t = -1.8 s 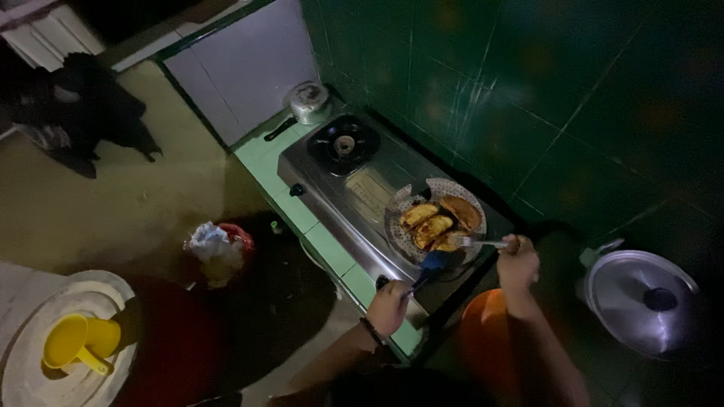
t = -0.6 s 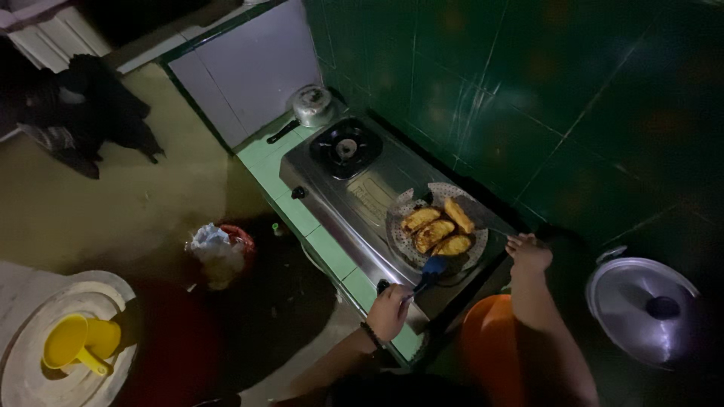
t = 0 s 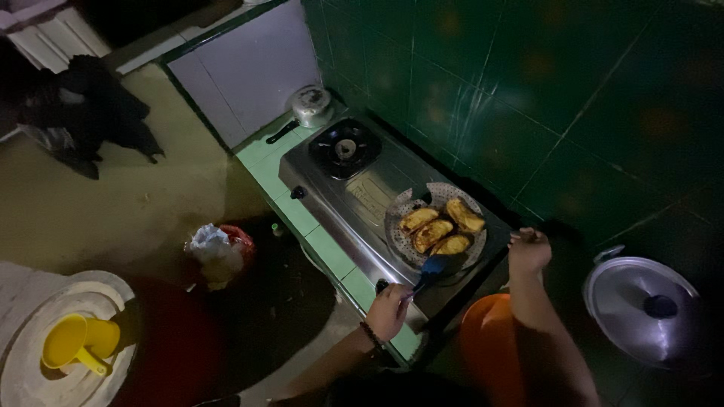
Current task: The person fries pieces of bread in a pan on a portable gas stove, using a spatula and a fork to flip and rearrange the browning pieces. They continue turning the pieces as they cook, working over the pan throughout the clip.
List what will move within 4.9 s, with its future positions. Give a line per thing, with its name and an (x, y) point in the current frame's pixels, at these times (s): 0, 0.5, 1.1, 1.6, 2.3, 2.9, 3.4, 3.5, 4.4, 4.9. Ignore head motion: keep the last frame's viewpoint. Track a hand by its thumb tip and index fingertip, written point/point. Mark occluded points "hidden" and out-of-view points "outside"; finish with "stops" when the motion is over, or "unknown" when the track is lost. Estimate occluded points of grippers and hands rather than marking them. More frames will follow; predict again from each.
blue plastic spatula: (425, 277) (427, 276) (426, 275) (425, 276) (421, 271) (413, 272) (411, 269) (411, 270) (410, 267) (398, 267)
metal fork: (500, 228) (481, 220) (488, 222) (488, 226) (481, 224) (480, 220) (493, 229) (494, 231) (484, 243) (479, 249)
piece of fried bread: (464, 215) (449, 203) (454, 210) (452, 210) (451, 207) (448, 206) (453, 211) stops
left hand: (407, 300)/(409, 291) (406, 300)/(409, 292) (405, 300)/(407, 290) (404, 301)/(408, 291) (401, 292)/(397, 274) (397, 295)/(397, 286) (396, 293)/(395, 286) (396, 293)/(395, 285) (397, 287)/(395, 281) (383, 285)/(382, 279)
right hand: (542, 237)/(531, 232) (526, 229)/(517, 229) (532, 230)/(521, 227) (526, 228)/(519, 226) (508, 224)/(507, 223) (500, 216)/(494, 219) (519, 230)/(520, 227) (519, 232)/(520, 229) (512, 243)/(509, 242) (508, 245)/(505, 245)

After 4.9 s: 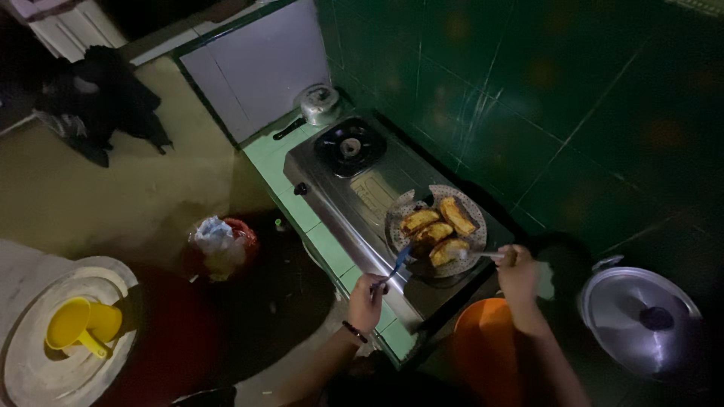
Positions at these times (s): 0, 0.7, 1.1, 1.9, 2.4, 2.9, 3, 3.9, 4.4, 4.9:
blue plastic spatula: (396, 268) (369, 252) (367, 254) (380, 252) (381, 251) (388, 255) stops
metal fork: (478, 254) (513, 290) (515, 294) (516, 316) (516, 302) (518, 293) (515, 294) (527, 306) (540, 313) (537, 309)
left hand: (380, 286)/(380, 280) (347, 273)/(345, 275) (345, 272)/(341, 276) (360, 266)/(356, 263) (363, 263)/(358, 257) (367, 267)/(365, 259) (367, 269)/(369, 261) stops
right hand: (507, 251)/(505, 251) (565, 301)/(553, 306) (580, 314)/(559, 302) (570, 330)/(557, 328) (560, 325)/(549, 322) (560, 320)/(555, 318) (558, 319)/(553, 316) (551, 335)/(561, 334) (562, 347)/(570, 345) (563, 338)/(571, 338)

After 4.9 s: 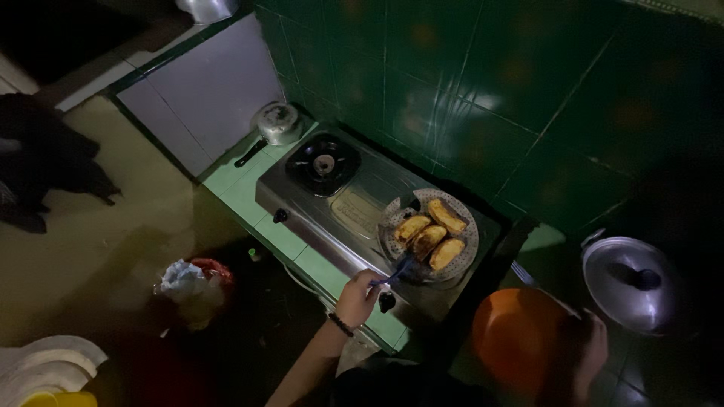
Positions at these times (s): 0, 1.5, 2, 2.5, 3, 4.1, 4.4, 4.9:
metal fork: (543, 291) (487, 268) (459, 236) (458, 236) (456, 235) (452, 237) (454, 237) (467, 255)
left hand: (378, 286)/(381, 277) (387, 297)/(392, 286) (384, 294)/(389, 282) (385, 294)/(389, 283) (384, 296)/(388, 285) (385, 299)/(389, 288) (384, 299)/(387, 288) (371, 285)/(368, 282)
right hand: (573, 313)/(579, 311) (520, 277)/(518, 272) (485, 234)/(490, 228) (490, 239)/(490, 238) (487, 236)/(482, 236) (480, 236)/(483, 233) (482, 239)/(483, 234) (490, 256)/(487, 254)

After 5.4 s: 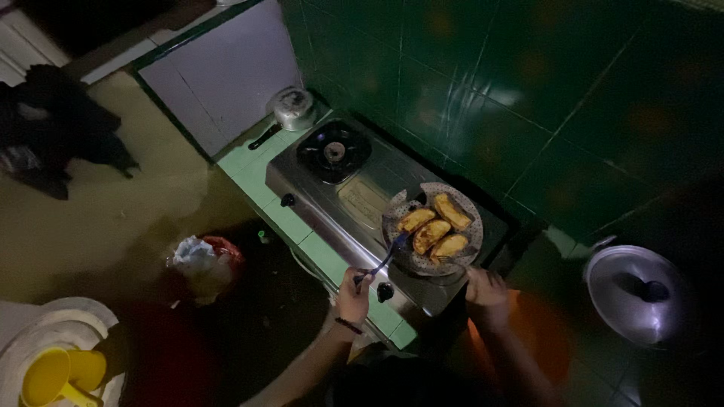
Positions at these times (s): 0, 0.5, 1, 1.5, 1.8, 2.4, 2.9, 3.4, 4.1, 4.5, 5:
metal fork: (458, 262) (484, 259) (485, 250) (499, 250) (500, 250) (463, 264) (459, 268) (462, 267) (481, 254) (488, 251) (486, 248)
right hand: (473, 276)/(471, 271) (531, 255)/(511, 252) (525, 254)/(509, 250) (534, 259)/(530, 258) (524, 257)/(521, 253) (471, 273)/(468, 264) (474, 279)/(471, 272) (476, 278)/(474, 272) (514, 255)/(510, 256) (518, 254)/(512, 253) (514, 250)/(513, 249)

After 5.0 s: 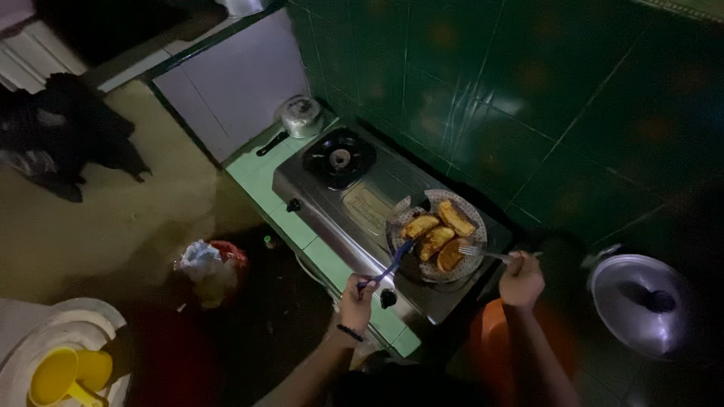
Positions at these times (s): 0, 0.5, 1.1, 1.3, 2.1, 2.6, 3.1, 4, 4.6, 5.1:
blue plastic spatula: (396, 261) (394, 264) (401, 266) (401, 266) (405, 270) stops
metal fork: (490, 254) (496, 256) (513, 294) (509, 291) (508, 298) (506, 300) (506, 300) (495, 291) (476, 283) (483, 258)
right hand: (519, 257)/(517, 255) (532, 270)/(532, 262) (556, 303)/(554, 302) (549, 302)/(543, 301) (548, 305)/(543, 303) (543, 304)/(537, 302) (543, 304)/(537, 304) (531, 297)/(523, 294) (515, 290)/(511, 284) (506, 261)/(502, 258)

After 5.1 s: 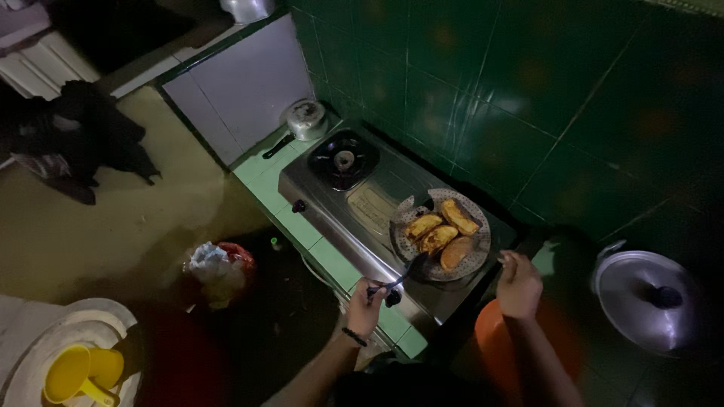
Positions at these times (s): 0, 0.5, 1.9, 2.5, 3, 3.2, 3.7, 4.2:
metal fork: (486, 254) (451, 236) (442, 226) (454, 218) (463, 221) (482, 222) (485, 226) (491, 218)
piece of fried bread: (424, 225) (421, 224) (401, 227) (419, 222) stops
right hand: (509, 257)/(505, 254) (473, 250)/(470, 240) (472, 228)/(465, 230) (480, 223)/(480, 218) (486, 224)/(484, 221) (512, 225)/(507, 224) (514, 229)/(505, 237) (516, 224)/(512, 223)

